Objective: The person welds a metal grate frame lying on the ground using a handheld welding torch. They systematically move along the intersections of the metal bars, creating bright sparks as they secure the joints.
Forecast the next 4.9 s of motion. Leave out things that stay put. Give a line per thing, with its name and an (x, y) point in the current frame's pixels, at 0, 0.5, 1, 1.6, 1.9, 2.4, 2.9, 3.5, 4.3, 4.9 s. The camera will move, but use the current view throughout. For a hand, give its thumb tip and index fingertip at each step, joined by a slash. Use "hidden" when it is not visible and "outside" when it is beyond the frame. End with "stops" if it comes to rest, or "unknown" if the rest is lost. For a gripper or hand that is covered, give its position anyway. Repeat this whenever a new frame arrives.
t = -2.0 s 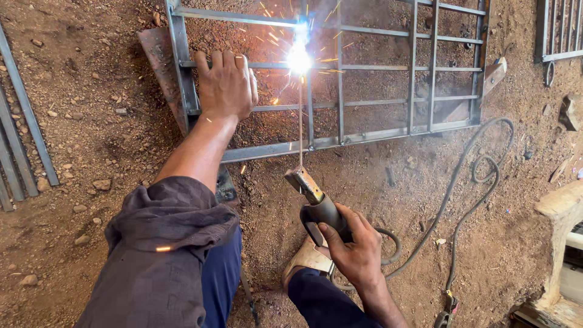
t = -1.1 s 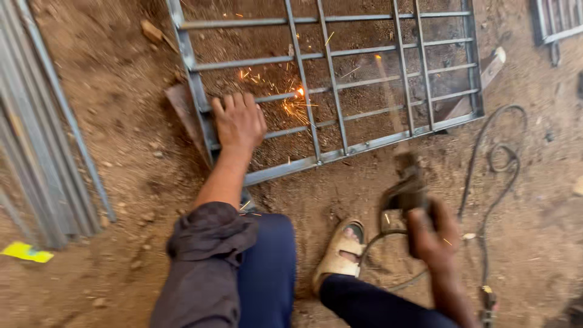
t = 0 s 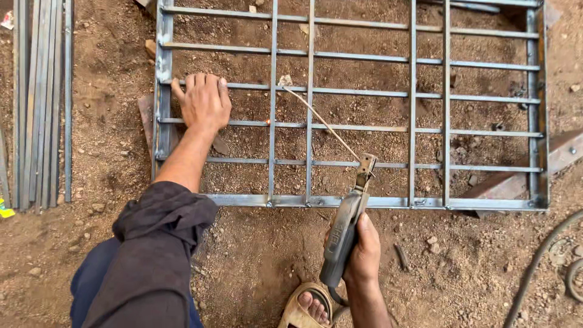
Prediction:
gray welding electrode holder with rod: (346, 223) (339, 216) (338, 215) (337, 213) (337, 213) (372, 215) (362, 213) (361, 213) (357, 216) (371, 203)
right hand: (368, 216)/(345, 215) (359, 205)/(340, 207) (356, 204)/(337, 205) (356, 202)/(335, 204) (355, 203)/(335, 201) (394, 208)/(373, 205) (382, 204)/(365, 202) (381, 205)/(364, 202) (376, 207)/(359, 204) (393, 198)/(375, 191)

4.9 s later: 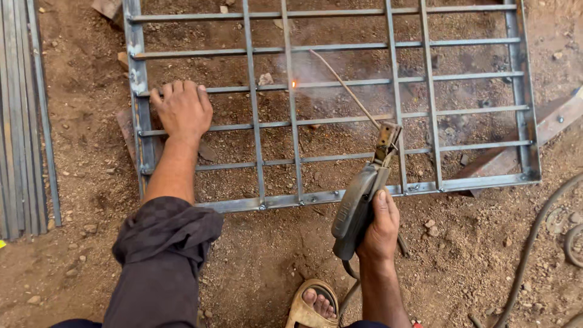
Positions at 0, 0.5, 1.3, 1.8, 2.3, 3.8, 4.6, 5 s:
gray welding electrode holder with rod: (363, 199) (409, 249) (293, 197) (272, 136) (275, 129) (274, 126) (268, 128) (247, 125)
left hand: (201, 90)/(193, 93) (219, 82)/(216, 93) (219, 76)/(225, 88) (234, 56)/(226, 57) (234, 50)/(233, 64) (233, 51)/(230, 62) (232, 49)/(232, 62) (237, 53)/(236, 62)
right hand: (383, 192)/(365, 186) (412, 258)/(420, 235) (289, 214)/(311, 189) (267, 147)/(288, 124) (269, 139)/(294, 117) (267, 134)/(290, 113) (265, 138)/(287, 116) (241, 137)/(264, 117)

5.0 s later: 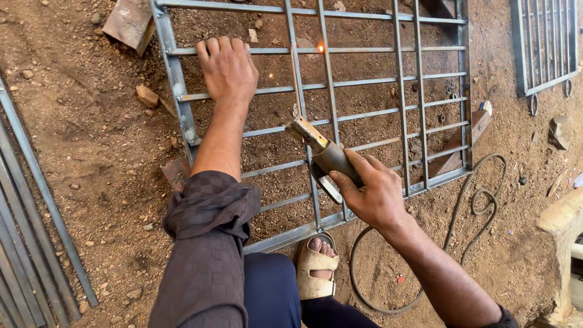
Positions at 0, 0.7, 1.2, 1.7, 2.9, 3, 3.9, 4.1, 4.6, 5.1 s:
gray welding electrode holder with rod: (330, 159) (321, 155) (321, 156) (319, 156) (373, 101) (361, 103) (347, 100) (347, 101) (343, 102) (341, 102)
left hand: (247, 45)/(236, 53) (244, 48)/(235, 50) (244, 49)/(234, 48) (241, 48)/(234, 46) (216, 24)/(201, 28) (213, 25)/(197, 28) (210, 23)/(198, 27) (207, 24)/(196, 28) (201, 25)/(189, 30) (202, 25)/(190, 29)
right hand: (334, 174)/(347, 150) (325, 170)/(339, 148) (323, 171)/(338, 148) (321, 170)/(335, 147) (392, 89)/(368, 86) (380, 90)/(357, 89) (363, 84)/(341, 89) (362, 85)/(340, 91) (359, 85)/(337, 91) (357, 85)/(332, 89)

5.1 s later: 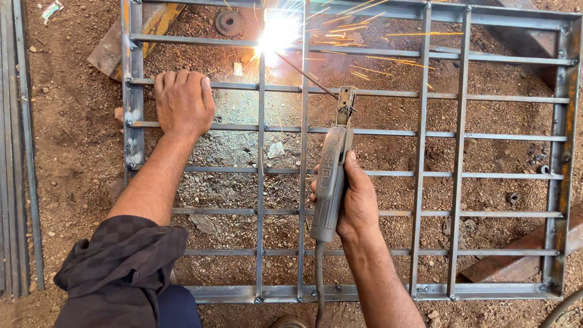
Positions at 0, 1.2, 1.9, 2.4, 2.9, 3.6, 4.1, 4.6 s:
gray welding electrode holder with rod: (332, 171) (375, 171) (372, 171) (372, 173) (432, 224) outside outside hidden
left hand: (207, 80)/(202, 82) (203, 74)/(197, 80) (203, 74)/(195, 79) (204, 70)/(198, 76) (209, 61)/(203, 64) outside/(269, 313) outside (186, 290)/(186, 316)
right hand: (355, 155)/(329, 153) (401, 158)/(376, 152) (398, 157)/(372, 154) (397, 159)/(371, 153) (467, 218)/(431, 201) outside/(340, 316) outside outside

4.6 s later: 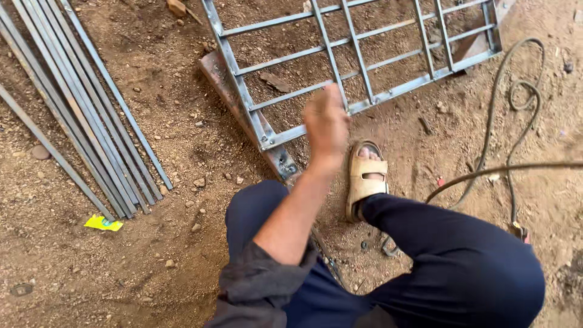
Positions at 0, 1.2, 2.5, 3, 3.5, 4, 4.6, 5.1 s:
gray welding electrode holder with rod: hidden (293, 19) (264, 39) (253, 43) (247, 42) (245, 40) (242, 38) (240, 36)
left hand: (333, 86)/(337, 111) (298, 105)/(305, 113) (278, 112)/(271, 102) (271, 109)/(269, 102) (266, 113)/(264, 111) (268, 114)/(263, 106) stops
right hand: (443, 144)/(472, 101) outside (255, 22)/(257, 23) (245, 23)/(248, 23) (232, 30)/(246, 18) (227, 29)/(240, 16) (220, 32)/(241, 12) (217, 31)/(237, 11)

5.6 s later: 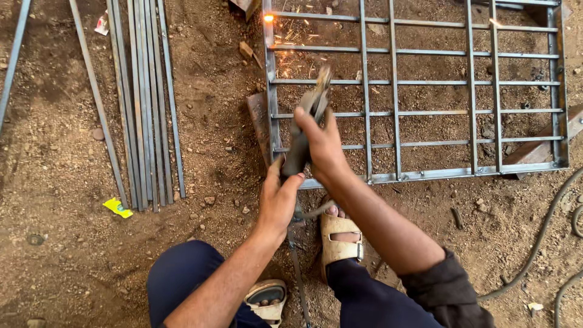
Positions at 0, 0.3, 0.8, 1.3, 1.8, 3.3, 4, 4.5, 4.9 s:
gray welding electrode holder with rod: (306, 123) (304, 130) (300, 129) (297, 127) (295, 125) (296, 120) (311, 168) (304, 159) (300, 158)
left hand: (300, 175)/(287, 155) (298, 176)/(289, 155) (296, 169)/(290, 152) (292, 167)/(283, 151) (293, 167)/(283, 149) (288, 167)/(284, 147) (251, 149)/(238, 130) (243, 146)/(235, 128) (247, 148)/(239, 131)
right hand: (298, 113)/(309, 105) (299, 123)/(304, 115) (294, 119)/(299, 111) (290, 119)/(299, 111) (285, 116)/(299, 104) (283, 115)/(310, 102) (306, 171)/(328, 149) (296, 155)/(317, 136) (294, 155)/(317, 138)

